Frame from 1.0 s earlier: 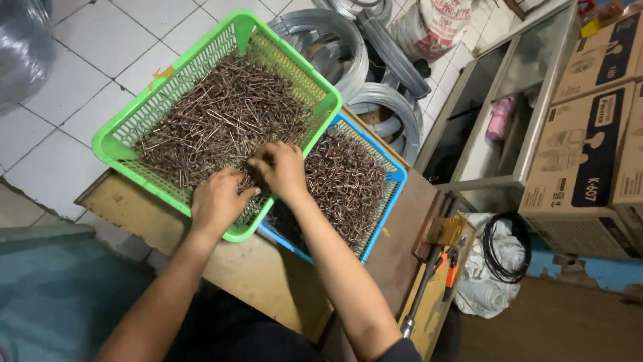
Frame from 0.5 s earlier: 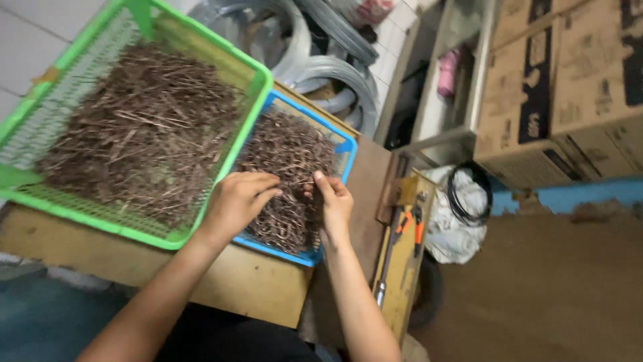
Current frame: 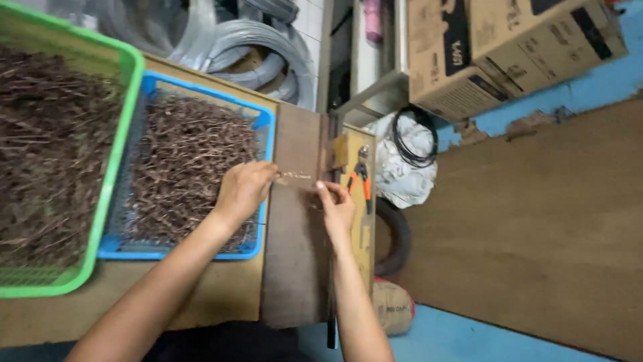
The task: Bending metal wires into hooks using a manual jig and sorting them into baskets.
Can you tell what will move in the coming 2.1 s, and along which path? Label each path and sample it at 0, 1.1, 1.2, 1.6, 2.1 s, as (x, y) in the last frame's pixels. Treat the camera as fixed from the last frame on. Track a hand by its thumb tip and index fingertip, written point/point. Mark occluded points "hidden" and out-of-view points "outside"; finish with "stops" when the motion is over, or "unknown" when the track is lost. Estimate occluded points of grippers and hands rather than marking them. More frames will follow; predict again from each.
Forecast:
small bunch of copper wires: (294, 177) (326, 162) (326, 164) (331, 164) (335, 162)
long metal jig lever: (331, 269) (379, 243) (379, 244) (374, 247) (354, 254)
left hand: (276, 175)/(278, 175) (315, 164)/(316, 164) (311, 165)/(312, 169) (327, 165)/(325, 169) (332, 159)/(331, 165)
right hand: (318, 188)/(322, 188) (366, 226)/(373, 232) (367, 227)/(374, 231) (363, 230)/(370, 235) (344, 235)/(352, 241)

